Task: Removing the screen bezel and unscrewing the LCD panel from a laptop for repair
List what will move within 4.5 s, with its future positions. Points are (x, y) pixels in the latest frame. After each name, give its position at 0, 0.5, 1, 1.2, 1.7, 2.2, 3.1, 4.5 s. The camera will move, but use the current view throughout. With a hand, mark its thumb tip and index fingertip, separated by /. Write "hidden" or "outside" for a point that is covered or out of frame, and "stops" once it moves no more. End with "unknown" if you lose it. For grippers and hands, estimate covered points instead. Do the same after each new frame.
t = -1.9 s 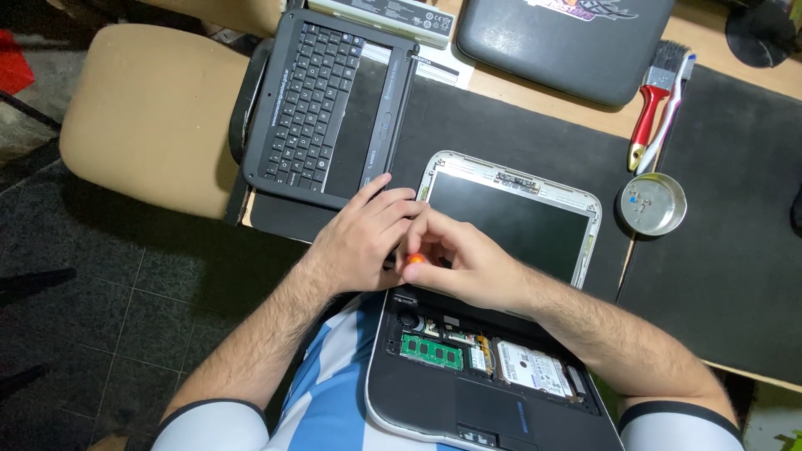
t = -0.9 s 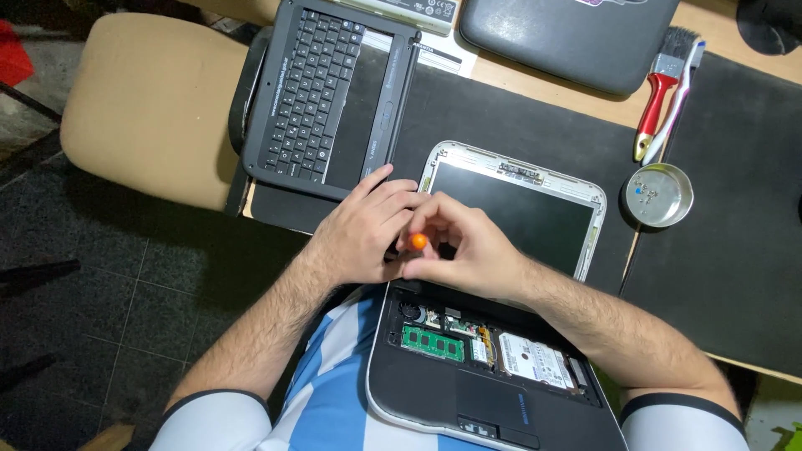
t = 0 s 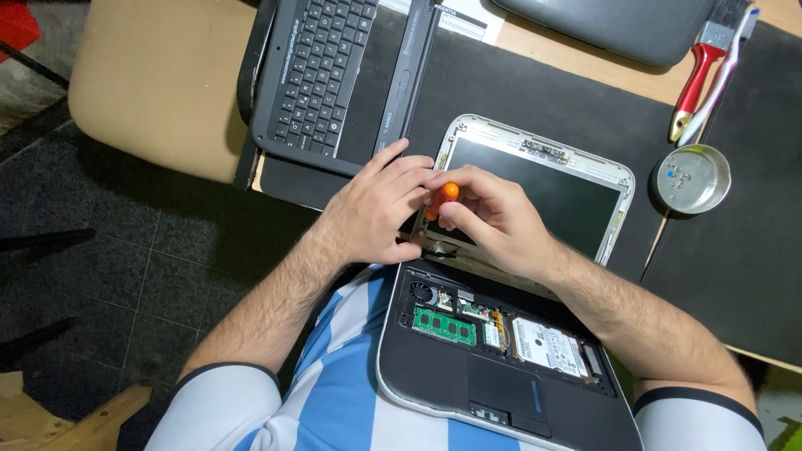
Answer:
orange-red screwdriver: (441, 202) (453, 196) (719, 180) (789, 184) outside (787, 191) (684, 240) (757, 271)
LCD panel: (541, 208) (541, 208) (541, 208) (541, 208) (541, 208) (541, 208) (548, 209) (555, 197)
opened laptop with exposed internals: (504, 293) (504, 293) (504, 293) (504, 293) (504, 293) (504, 293) (516, 285) (531, 279)
left hand: (422, 234)/(426, 205) (422, 236)/(437, 196) (427, 219)/(443, 191) (433, 215)/(443, 193) (436, 209)/(444, 190) (428, 192)/(451, 173) (472, 210)/(490, 154) (451, 156)/(465, 97)
right hand: (445, 203)/(427, 186) (459, 199)/(444, 178) (770, 186)/(747, 163) (754, 165)/(744, 166) outside/(795, 175) (756, 200)/(718, 195) (681, 246)/(651, 205) (768, 281)/(710, 273)

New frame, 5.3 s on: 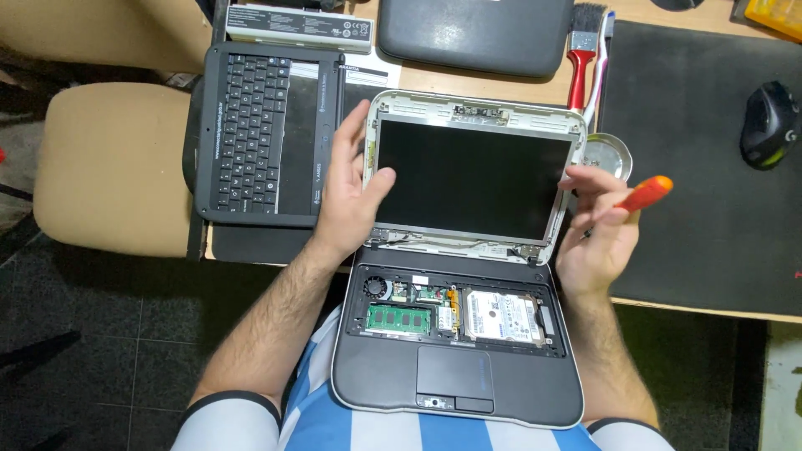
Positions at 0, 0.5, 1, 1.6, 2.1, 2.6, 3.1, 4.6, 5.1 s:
orange-red screwdriver: (632, 203) (578, 174) (607, 165) (637, 215) (633, 245) (629, 284) (618, 298) (612, 246) (617, 249)
LCD panel: (469, 182) (472, 182) (471, 187) (475, 194) (475, 206) (462, 276) (453, 289) (453, 257) (454, 269)
opened laptop with exposed internals: (457, 259) (460, 263) (456, 254) (456, 254) (456, 254) (456, 254) (456, 254) (459, 211) (456, 214)
left hand: (386, 166)/(363, 102) (403, 146)/(406, 116) (414, 132)/(403, 128) (376, 203)/(371, 197) (363, 216)/(367, 200) (362, 249)/(371, 236) (356, 251)/(366, 250) (363, 235)/(349, 191) (362, 245)/(364, 215)
right hand: (628, 210)/(595, 218) (548, 166)/(567, 136) (564, 167)/(583, 150) (564, 224)/(607, 230) (564, 235)/(610, 254) (563, 271)/(600, 286) (545, 281)/(585, 303) (552, 256)/(582, 259) (544, 260)/(586, 263)

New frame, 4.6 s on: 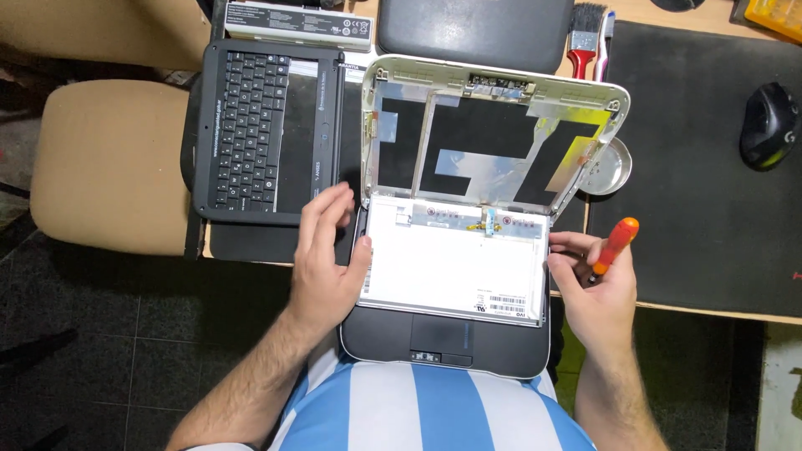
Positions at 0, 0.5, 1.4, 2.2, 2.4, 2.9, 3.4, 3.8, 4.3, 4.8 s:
orange-red screwdriver: (613, 249) (618, 252) (603, 250) (600, 240) (573, 241) (551, 252) stops
LCD panel: (454, 259) (455, 271) (451, 277) stops
left hand: (365, 237)/(351, 193) (363, 246)/(365, 217) (364, 263)/(374, 236) (466, 261)/(458, 251) (482, 258)/(476, 242) (477, 234)/(470, 238) stops
right hand: (553, 259)/(583, 262) (545, 263)/(587, 265) (538, 273)/(580, 272) (569, 243)/(557, 245) (533, 248)/(543, 240) (508, 247)/(536, 242) stops

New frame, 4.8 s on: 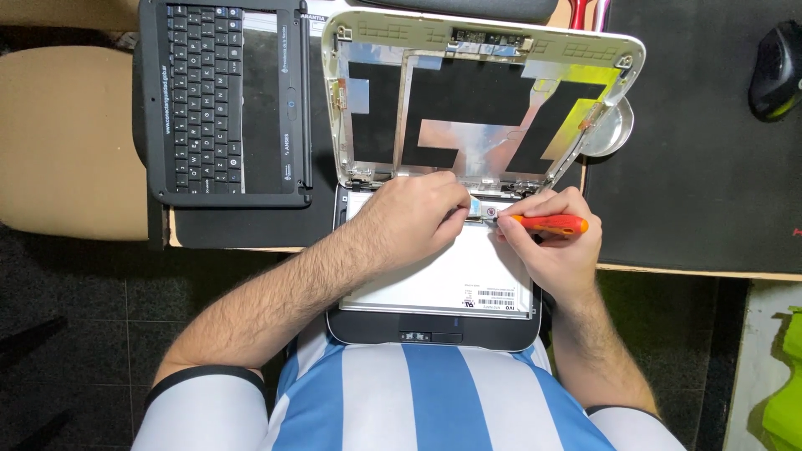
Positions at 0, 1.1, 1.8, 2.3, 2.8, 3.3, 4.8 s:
orange-red screwdriver: (545, 224) (545, 225) (527, 224) (525, 226) (528, 227) (524, 231) (546, 230)

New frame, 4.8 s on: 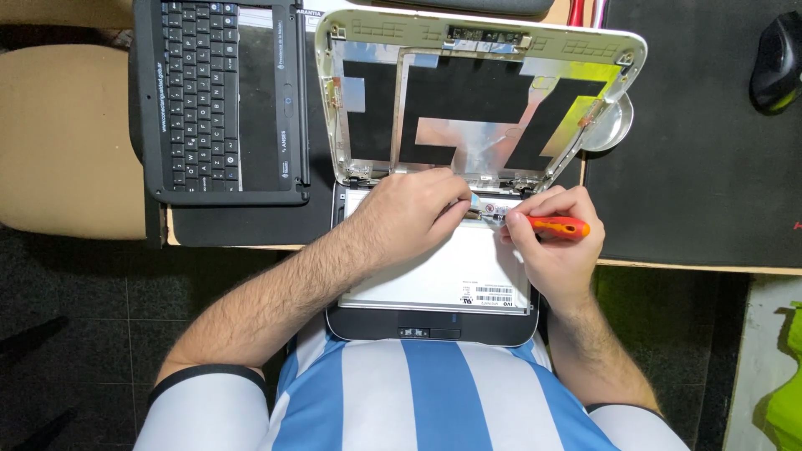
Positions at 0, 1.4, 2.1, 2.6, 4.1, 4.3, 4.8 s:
orange-red screwdriver: (546, 225) (565, 194) stops
LCD panel: (439, 253) (434, 249) (437, 253) (434, 255) (456, 224) (461, 216) (456, 214)
left hand: (463, 201)/(462, 203) (325, 225)/(344, 211) (337, 319)/(348, 222) (341, 330)/(345, 224) (338, 207)/(347, 204) (336, 214)/(341, 214) (329, 214)/(336, 230)
right hand: (510, 213)/(536, 217) (538, 238)/(532, 215) (528, 324)/(515, 235) (527, 321)/(522, 244) (536, 220)/(537, 220) (548, 233)/(551, 229) (549, 242)/(552, 235)

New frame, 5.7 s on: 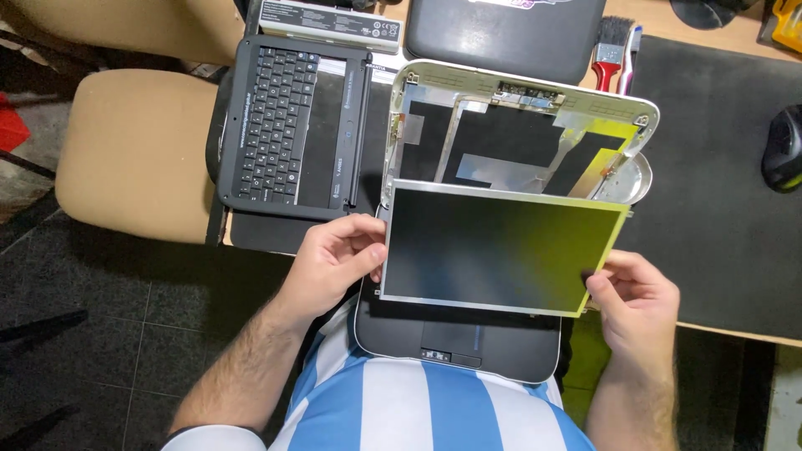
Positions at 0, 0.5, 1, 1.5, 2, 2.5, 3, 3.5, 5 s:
LCD panel: (494, 249) (492, 286) (495, 281) (515, 279) (755, 214) (740, 184) (706, 198) (689, 196) (689, 196)
black computer mouse: (783, 148) (783, 148) (783, 148) (783, 148) (783, 148) (783, 148) (783, 148) (783, 148) outside
left hand: (385, 250)/(393, 236) (389, 263)/(381, 268) (393, 269)/(380, 268) (421, 246)/(423, 226) (391, 202)/(376, 169) (405, 209)/(377, 149) (399, 206)/(376, 150) stops
right hand: (590, 277)/(592, 256) (593, 302)/(611, 295) (588, 296)/(599, 290) (607, 323)/(608, 310) (795, 314)/outside (762, 255)/(774, 244) (719, 280)/(720, 264) (749, 287)/(736, 305) outside

